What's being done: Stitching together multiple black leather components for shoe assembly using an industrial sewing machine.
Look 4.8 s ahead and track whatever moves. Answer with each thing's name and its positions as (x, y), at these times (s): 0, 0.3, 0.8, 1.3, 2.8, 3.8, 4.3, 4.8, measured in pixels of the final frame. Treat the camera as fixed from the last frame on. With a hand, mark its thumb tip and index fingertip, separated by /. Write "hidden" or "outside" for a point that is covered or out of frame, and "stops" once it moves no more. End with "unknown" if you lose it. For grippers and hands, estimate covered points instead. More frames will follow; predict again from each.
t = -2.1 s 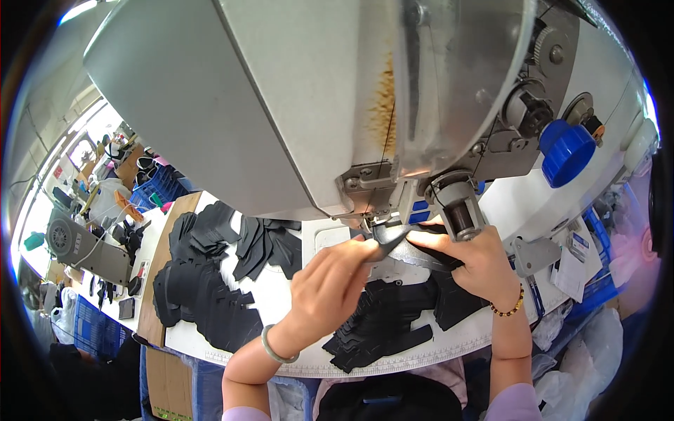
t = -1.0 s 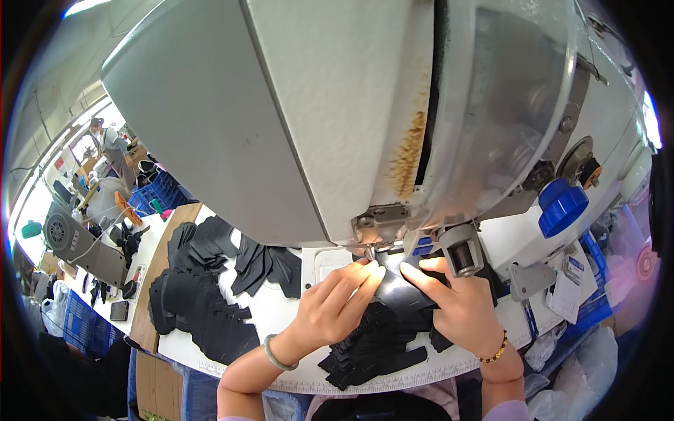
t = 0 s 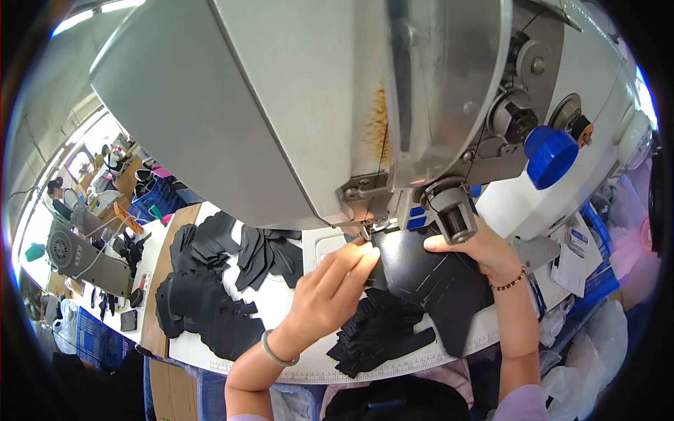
large black leather shoe upper: (434, 276) (427, 281) (424, 280) (426, 280) (431, 275) (429, 266) (457, 263) (443, 264)
left hand: (358, 273)/(367, 253) (355, 278)/(369, 260) (357, 281)/(371, 268) (364, 283)/(373, 273) (355, 263)/(367, 256) (350, 257)/(347, 248) (260, 266)/(259, 262) (245, 320)/(230, 318)

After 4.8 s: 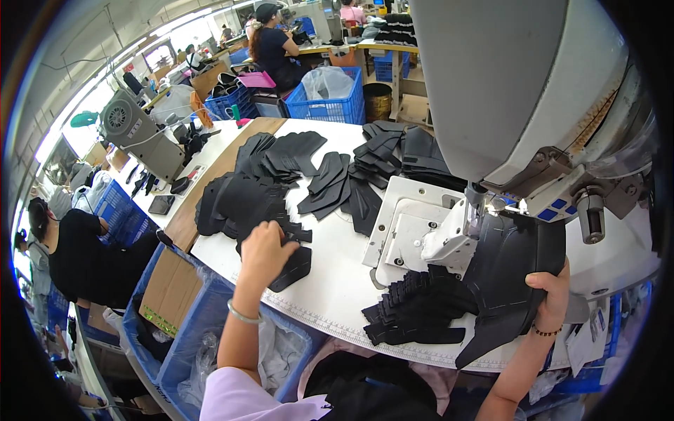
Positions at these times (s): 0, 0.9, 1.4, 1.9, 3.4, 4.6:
large black leather shoe upper: (511, 272) (507, 272) (507, 272) (510, 271) (497, 274) (507, 279)
small ridged black leather panel: hidden hidden (318, 178) (389, 204) (447, 226) (435, 229)
left hand: (293, 243)/(278, 235) (314, 208)/(307, 204) (340, 174)/(316, 162) (396, 206)/(395, 188) (463, 218)/(462, 215) (460, 248)/(456, 247)
right hand: (529, 279)/(535, 245) (525, 279)/(533, 253) (525, 279)/(529, 257) (525, 282)/(530, 256) (519, 274)/(522, 240) (531, 281)/(536, 254)

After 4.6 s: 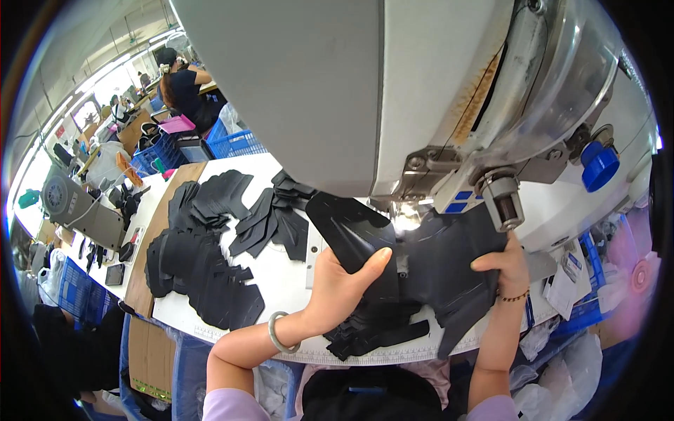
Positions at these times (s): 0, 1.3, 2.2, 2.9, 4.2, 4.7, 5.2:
small ridged black leather panel: (358, 240) (361, 311) (339, 312) (331, 312) (297, 307) (202, 295) (147, 312)
left hand: (387, 252)/(385, 251) (363, 288)/(368, 294) (337, 286)/(344, 295) (329, 283)/(342, 292) (297, 287)/(303, 293) (197, 289)/(203, 290) (138, 308)/(141, 306)
right hand: (478, 259)/(476, 232) (384, 312)/(380, 300) (360, 304)/(355, 300) (344, 310)/(345, 306) (323, 321)/(322, 297) (431, 278)/(432, 255) (499, 240)/(507, 228)

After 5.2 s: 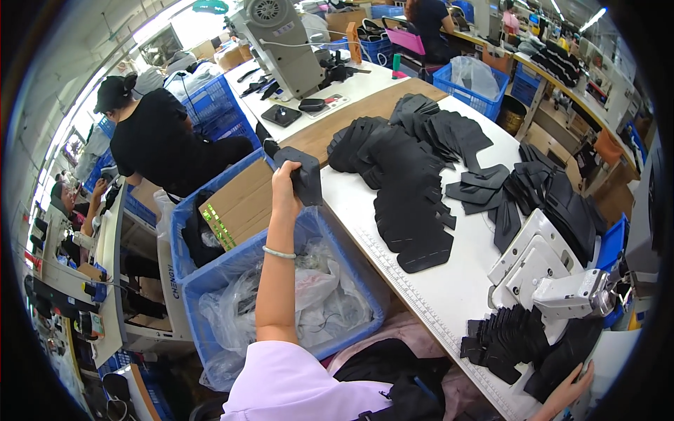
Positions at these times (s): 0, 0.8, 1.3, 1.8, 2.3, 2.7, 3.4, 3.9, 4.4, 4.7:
small ridged black leather panel: (302, 174) (297, 204) (283, 269) (320, 235) (292, 206) (260, 230) (273, 229) (480, 410) hidden hidden
left hand: (295, 163)/(299, 163) (293, 193)/(295, 192) (286, 257)/(286, 253) (320, 224)/(326, 218) (286, 201)/(287, 195) (258, 224)/(258, 221) (274, 221)/(277, 217) (463, 413)/(481, 399) outside outside
right hand: (584, 364)/(592, 361) (587, 344)/(603, 339) (591, 345)/(608, 339) (586, 347)/(604, 339) (599, 350)/(604, 352) unknown

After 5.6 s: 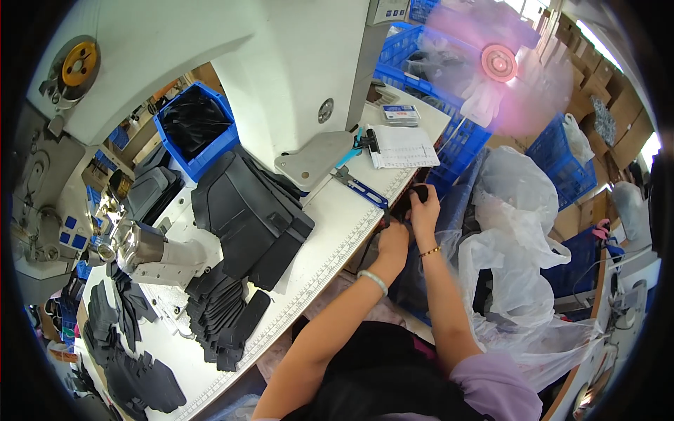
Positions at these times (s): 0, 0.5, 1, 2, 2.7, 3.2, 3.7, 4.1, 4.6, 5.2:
large black leather shoe upper: (245, 210) (245, 210) (245, 210) (257, 201) (238, 190) (196, 259) (189, 257) (193, 256) (185, 262) (188, 265)
small ridged black leather panel: hidden hidden hidden (97, 320) (118, 309) (121, 315) (119, 291) (117, 288) (110, 293) (110, 296)
left hand: (399, 234)/(391, 228) (411, 246)/(408, 235) (318, 377)/(325, 365) (125, 317)/(123, 314) (109, 297)/(113, 306) (109, 298)/(121, 289) (115, 266)/(116, 255) (116, 266)/(126, 258) (131, 277)/(141, 269) (136, 279)/(141, 270)
right hand: (412, 191)/(413, 188) (391, 207)/(396, 205) (391, 210)/(391, 196) (252, 173)/(244, 134) (226, 156)/(222, 140) (181, 221)/(182, 213) (171, 209)/(168, 204) (173, 205)/(171, 196) (168, 215)/(170, 204) (170, 219)/(170, 207)

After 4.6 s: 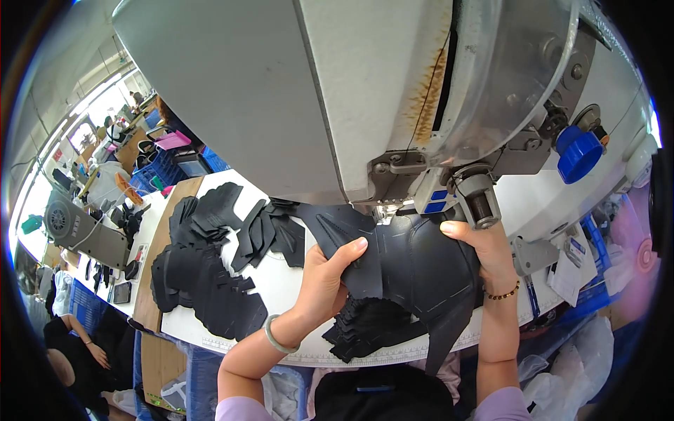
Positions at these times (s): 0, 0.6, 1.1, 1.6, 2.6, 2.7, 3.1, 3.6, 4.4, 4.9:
small ridged black leather panel: (348, 244) (352, 250) (351, 246) (354, 241) (356, 240) (357, 240) (354, 242) (355, 238) (355, 238) (359, 231)
left hand: (361, 240)/(368, 238) (369, 246)/(373, 241) (370, 247)/(372, 240) (374, 234)/(374, 226) (377, 230)/(372, 219) (376, 229)/(372, 219) (334, 258)/(326, 245) (374, 282)/(386, 271) (378, 280)/(387, 277) (374, 258)/(380, 253)
right hand: (447, 225)/(445, 214) (448, 230)/(445, 218) (446, 229)/(444, 216) (447, 224)/(445, 204) (446, 216)/(447, 186) (446, 216)/(444, 189) (446, 212)/(442, 201) (446, 216)/(444, 193) (448, 212)/(447, 200) (446, 195)/(447, 182)

